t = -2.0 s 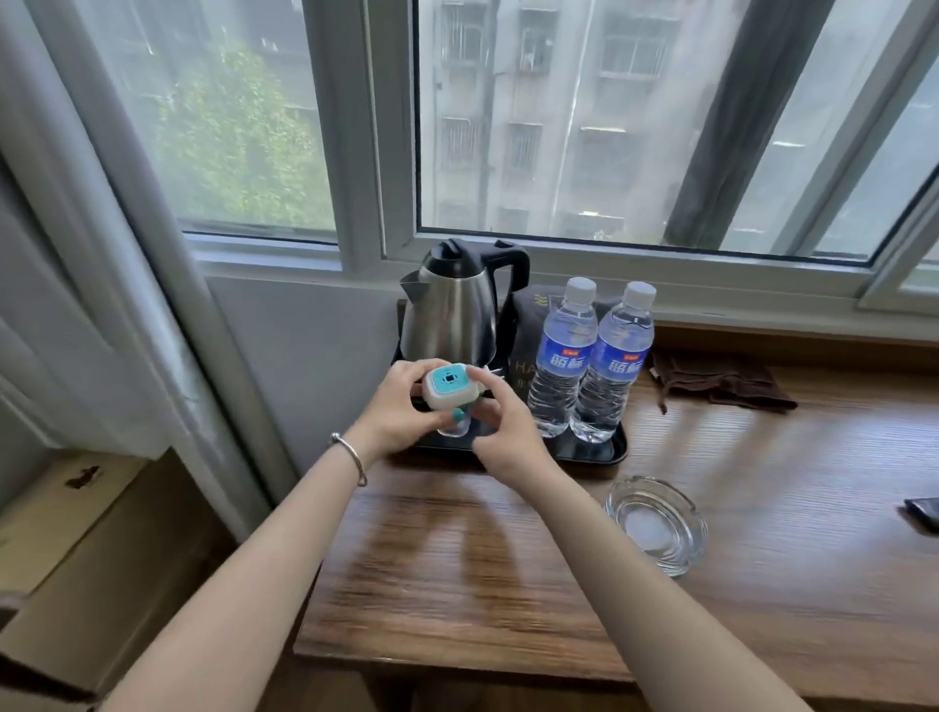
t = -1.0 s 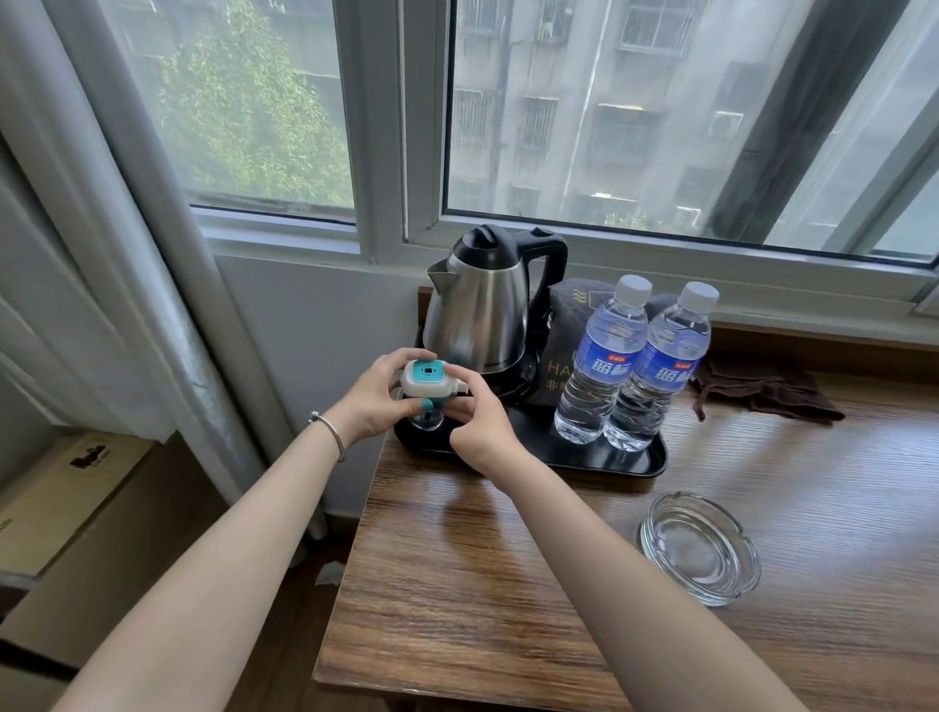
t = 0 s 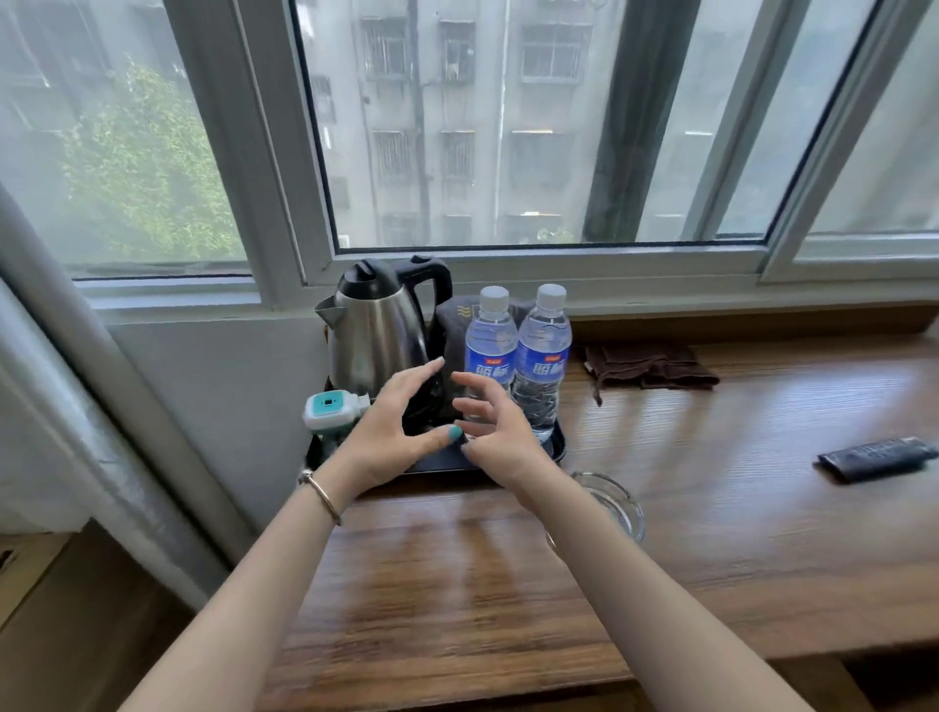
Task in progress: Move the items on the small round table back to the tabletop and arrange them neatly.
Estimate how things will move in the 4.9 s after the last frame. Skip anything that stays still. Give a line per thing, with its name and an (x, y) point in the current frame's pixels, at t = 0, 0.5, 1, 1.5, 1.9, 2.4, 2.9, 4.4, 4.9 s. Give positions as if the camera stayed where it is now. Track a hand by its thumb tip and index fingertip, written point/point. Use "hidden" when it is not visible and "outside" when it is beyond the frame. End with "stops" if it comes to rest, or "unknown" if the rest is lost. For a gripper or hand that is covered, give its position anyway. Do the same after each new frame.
black remote control: (876, 458) (876, 458) (876, 458) (864, 464) (817, 429) (617, 413) (446, 440) (412, 458) (418, 457)
left hand: (453, 430)/(443, 360) (696, 437)/(674, 365) (876, 478)/(848, 433) (864, 476)/(848, 465) (799, 438)/(795, 424) (582, 430)/(587, 391) (397, 466)/(411, 439) (380, 463)/(380, 436) (400, 472)/(396, 426)
right hand: (469, 448)/(453, 378) (708, 436)/(709, 380) (932, 492)/(919, 445) (886, 480)/(869, 443) (838, 445)/(833, 411) (640, 427)/(636, 390) (481, 447)/(467, 410) (434, 470)/(436, 435) (431, 480)/(428, 434)

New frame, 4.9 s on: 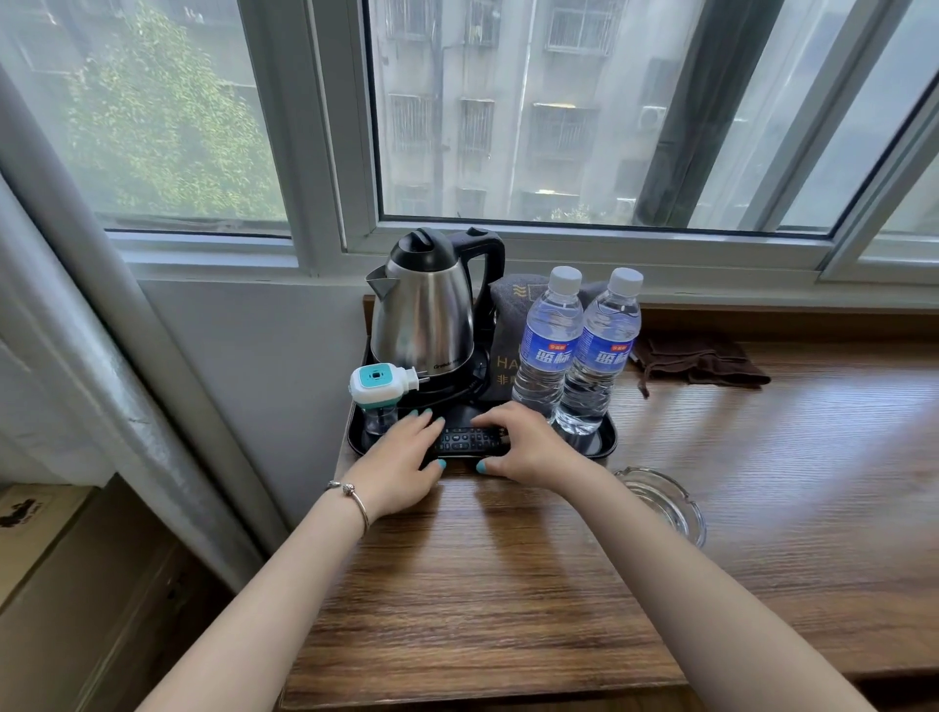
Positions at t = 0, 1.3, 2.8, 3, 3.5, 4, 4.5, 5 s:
clear glass ashtray: (656, 508) (654, 514) (634, 345) (626, 347) (625, 349) (617, 352) stops
left hand: (445, 455)/(440, 408) (630, 539)/(612, 460) (663, 383)/(609, 346) (654, 384)/(601, 351) (653, 385)/(601, 355) (648, 384)/(595, 357) (651, 373)/(604, 336) (696, 370)/(691, 337)
right hand: (477, 465)/(473, 417) (665, 562)/(670, 426) (641, 369)/(638, 286) (635, 370)/(631, 289) (636, 371)/(638, 287) (631, 373)/(629, 296) (638, 387)/(638, 306) (724, 373)/(713, 348)

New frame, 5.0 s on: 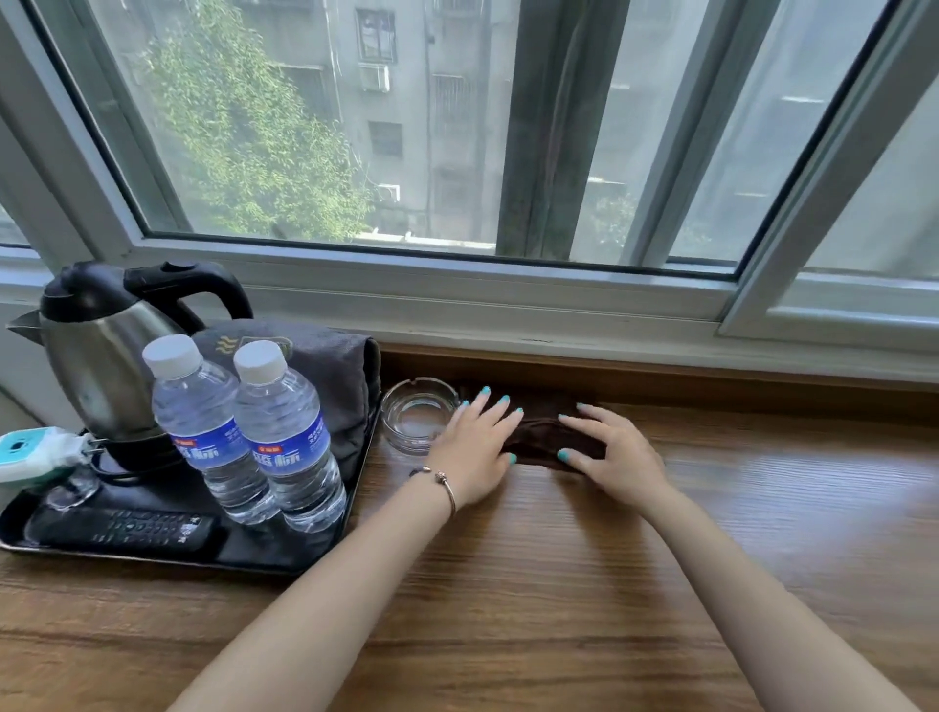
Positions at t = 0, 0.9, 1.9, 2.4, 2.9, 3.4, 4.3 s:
dark brown cloth: (540, 432) (553, 434) (575, 436) (572, 438) (564, 436) stops
left hand: (511, 448)/(520, 402) (557, 458)/(568, 423) (540, 434)/(544, 419) (541, 449)/(551, 435) (576, 475)/(567, 416) (580, 474)/(570, 414) (568, 459)/(558, 413)
right hand: (563, 451)/(561, 414) (620, 461)/(600, 436) (629, 421)/(621, 415) (625, 453)/(624, 451) (586, 468)/(588, 420) (585, 453)/(585, 406) (582, 447)/(582, 407)

